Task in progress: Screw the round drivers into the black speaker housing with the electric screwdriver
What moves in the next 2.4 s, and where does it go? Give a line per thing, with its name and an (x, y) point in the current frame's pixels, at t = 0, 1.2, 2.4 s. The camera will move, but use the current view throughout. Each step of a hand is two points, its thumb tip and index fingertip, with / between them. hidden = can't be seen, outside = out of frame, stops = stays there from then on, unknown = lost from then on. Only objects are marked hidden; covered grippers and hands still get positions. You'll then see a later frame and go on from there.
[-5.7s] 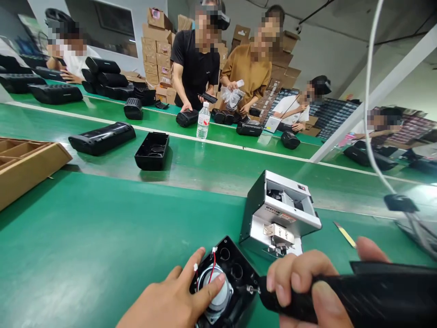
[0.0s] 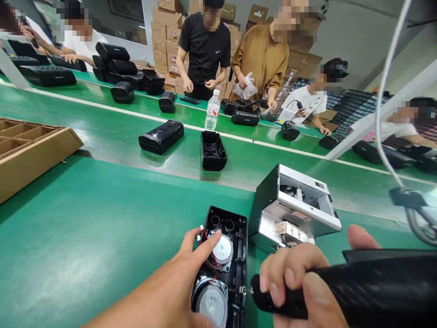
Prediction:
black electric screwdriver: (362, 292) (358, 274) (351, 251)
left hand: (217, 315)/(220, 234) outside/(221, 236) (204, 253)/(214, 235)
right hand: (307, 251)/(353, 218) (265, 261)/(284, 235) (272, 252)/(285, 227)

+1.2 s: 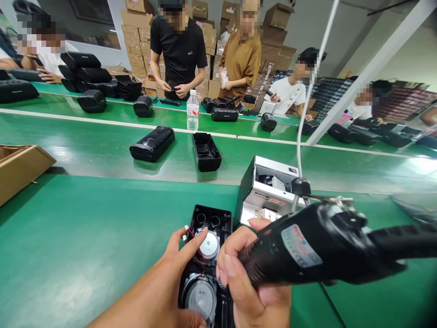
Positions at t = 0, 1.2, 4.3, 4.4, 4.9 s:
black electric screwdriver: (307, 246) (306, 227) hidden (333, 258) (328, 253)
left hand: (202, 323)/(207, 233) (192, 253)/(202, 233) (204, 316)/(212, 272) outside/(211, 271) (206, 307)/(213, 270)
right hand: (234, 250)/(249, 223) (241, 240)/(254, 215) unknown

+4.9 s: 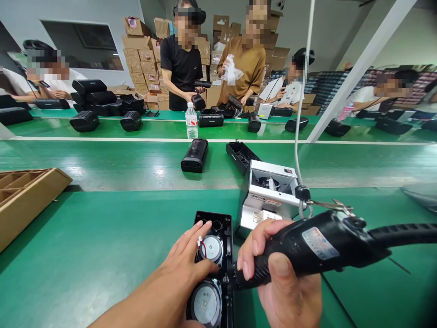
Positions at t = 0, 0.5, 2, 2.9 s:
black electric screwdriver: (307, 248) (332, 253) (307, 265) (304, 261)
black speaker housing with round drivers: (211, 272) (209, 273) (212, 279) (212, 281)
left hand: (212, 310)/(218, 274) (204, 272)/(224, 282) (206, 285)/(219, 282) (206, 299)/(221, 285)
right hand: (276, 251)/(269, 236) (303, 260)/(282, 239) (277, 270)/(272, 236) (270, 261)/(269, 243)

